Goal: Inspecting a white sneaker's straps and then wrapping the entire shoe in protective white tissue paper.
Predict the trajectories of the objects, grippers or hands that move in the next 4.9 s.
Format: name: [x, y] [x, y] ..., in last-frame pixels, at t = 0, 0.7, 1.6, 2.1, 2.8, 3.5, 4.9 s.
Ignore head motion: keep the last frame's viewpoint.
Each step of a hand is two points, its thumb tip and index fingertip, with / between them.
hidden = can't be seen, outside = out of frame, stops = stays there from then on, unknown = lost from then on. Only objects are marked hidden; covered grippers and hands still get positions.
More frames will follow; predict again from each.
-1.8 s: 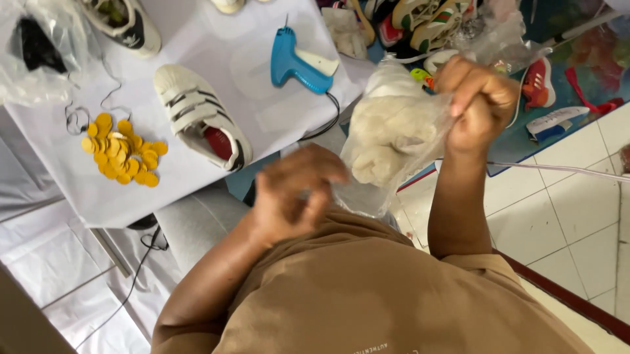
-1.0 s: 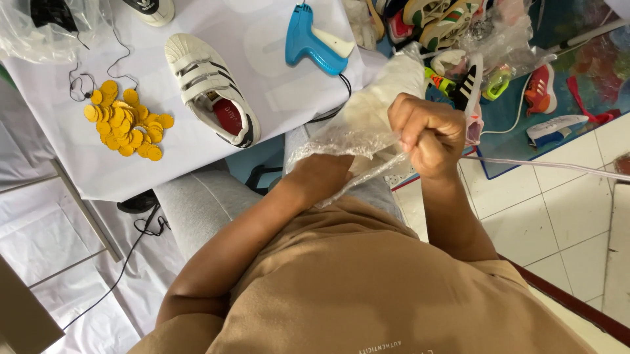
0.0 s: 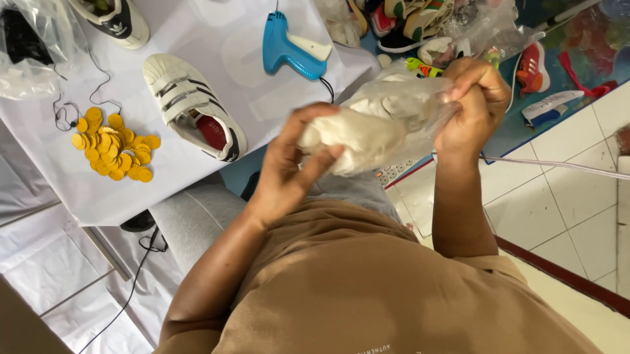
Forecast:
cream-white tissue paper: [352, 138] [299, 72] [325, 59] [305, 71] [201, 157] [185, 175] [228, 144]
clear plastic bag of paper wads: [399, 113] [451, 50] [410, 16] [370, 18] stops
left hand: [340, 149]/[337, 114] [232, 87]/[229, 69] [274, 62]/[271, 52] [258, 78]/[253, 67] [199, 175]/[187, 142] [164, 190]/[136, 169] [202, 175]/[194, 143]
right hand: [450, 92]/[455, 100] [548, 32]/[562, 29] [439, 4]/outside [384, 46]/[389, 28] [219, 168]/[204, 143] [206, 156]/[193, 149] [242, 144]/[241, 121]

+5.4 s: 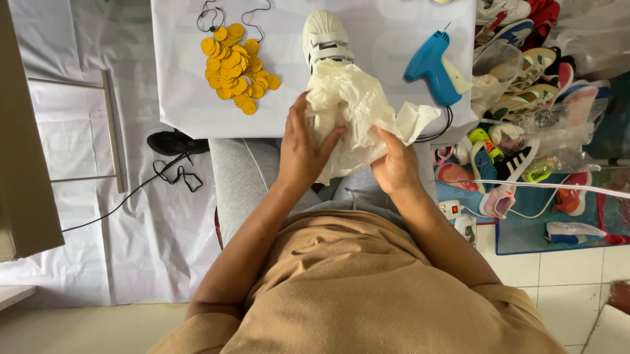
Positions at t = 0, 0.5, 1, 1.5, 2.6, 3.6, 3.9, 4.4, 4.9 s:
cream-white tissue paper: [356, 118] [362, 90] [383, 86] [384, 107] [387, 118] [409, 104] [408, 105] [399, 114] [400, 111]
left hand: [343, 129]/[308, 95] [284, 103]/[280, 84] [311, 115]/[305, 93] [299, 109]/[311, 97] [305, 109]/[318, 103] [372, 160]/[349, 96] [343, 130]/[327, 87] [324, 112]/[320, 114] [312, 109]/[328, 116]
right hand: [381, 126]/[380, 109] [430, 92]/[437, 73] [346, 136]/[350, 109] [327, 150]/[336, 123] [360, 147]/[356, 114] [396, 123]/[380, 96] [354, 145]/[367, 95] [344, 140]/[367, 97] [339, 152]/[360, 107]

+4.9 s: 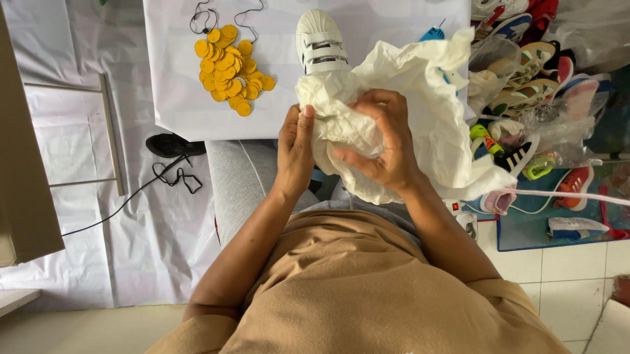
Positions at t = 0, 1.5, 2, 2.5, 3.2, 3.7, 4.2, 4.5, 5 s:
cream-white tissue paper: [394, 110] [395, 91] [408, 86] [353, 120] [283, 111] [278, 113] [285, 127] [278, 140] [271, 140]
left hand: [305, 109]/[322, 116] [322, 134]/[326, 90] [352, 155]/[354, 106] [359, 146]/[331, 115] [314, 141]/[298, 121] [312, 141]/[298, 122] [293, 155]/[281, 141] stops
right hand: [333, 152]/[352, 107] [369, 117]/[401, 98] [402, 138]/[416, 95] [349, 134]/[358, 104] [368, 136]/[395, 95] [335, 188]/[328, 116] [334, 143]/[335, 96] [339, 149]/[341, 109] [339, 148]/[341, 117]

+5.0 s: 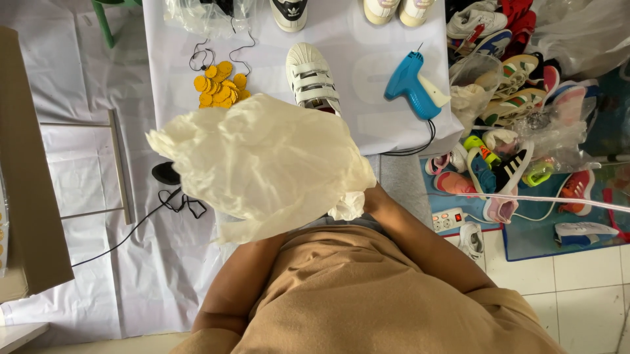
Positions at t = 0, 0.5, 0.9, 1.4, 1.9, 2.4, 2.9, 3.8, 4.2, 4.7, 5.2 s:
cream-white tissue paper: [268, 162] [309, 151] [245, 131] [285, 105] [259, 106] [300, 107] [320, 87] [310, 89] [319, 90] [314, 84] [315, 84]
left hand: [286, 176]/[279, 166] [282, 180]/[277, 173] [318, 144]/[313, 139] [312, 133]/[306, 128] [278, 126]/[272, 117] [308, 130]/[307, 128] [335, 144]/[322, 118] [311, 131]/[299, 115] [328, 144]/[313, 113] [251, 118]/[240, 91] [318, 143]/[310, 116]
right hand: [331, 167]/[332, 137] [323, 147]/[326, 129] [308, 203]/[316, 139] [335, 162]/[328, 162] [337, 167]/[335, 128] [330, 165]/[343, 144] [370, 129]/[357, 135] [358, 148]/[364, 122] [366, 130]/[358, 128] [360, 137]/[358, 131] [353, 138]/[353, 128]

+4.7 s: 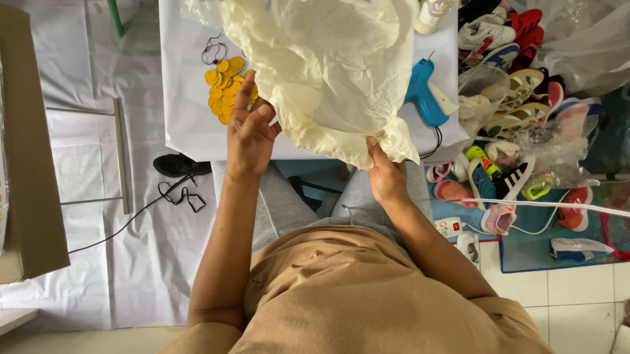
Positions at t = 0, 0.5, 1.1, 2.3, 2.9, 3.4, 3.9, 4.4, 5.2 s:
cream-white tissue paper: [330, 81] [329, 82] [331, 91] [298, 90] [296, 102] [306, 103] [275, 109] [300, 107] [305, 105]
left hand: [263, 111]/[254, 84] [328, 140]/[321, 113] [333, 144]/[326, 125] [317, 128]/[318, 116] [331, 136]/[322, 136] [338, 130]/[327, 126] [318, 123]/[320, 115] [322, 132]/[321, 122] [323, 129]/[319, 126]
right hand: [372, 136]/[370, 130] [364, 137]/[364, 127] [365, 149]/[372, 117] [319, 173]/[321, 147] [348, 155]/[342, 135] [342, 141]/[327, 123] [306, 180]/[304, 142] [343, 162]/[334, 133] [322, 163]/[322, 133]

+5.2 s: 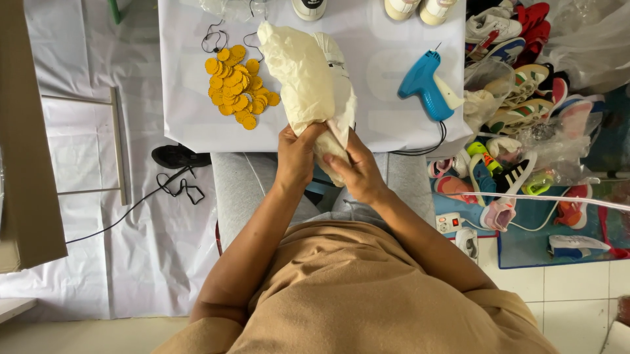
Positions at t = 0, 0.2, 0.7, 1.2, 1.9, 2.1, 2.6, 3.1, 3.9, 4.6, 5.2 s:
cream-white tissue paper: [310, 96] [307, 94] [308, 112] [285, 103] [289, 117] [307, 124] [333, 139] [347, 165] [356, 145] [361, 166] [362, 160]
left hand: [327, 122]/[323, 119] [326, 123]/[322, 119] [323, 122]/[328, 113] [314, 104]/[304, 107] [307, 105]/[302, 117] [316, 129]/[322, 126] [332, 127]/[332, 132] [353, 159]/[355, 155] [350, 185]/[344, 168] [366, 193]/[352, 180] [357, 167]/[360, 150]
right hand: [326, 156]/[327, 125] [330, 151]/[326, 123] [343, 153]/[331, 136] [316, 187]/[324, 126] [337, 171]/[346, 142] [356, 161]/[349, 146] [358, 143]/[350, 118] [339, 164]/[336, 124] [347, 173]/[343, 121] [340, 171]/[353, 159] [351, 135]/[355, 152]

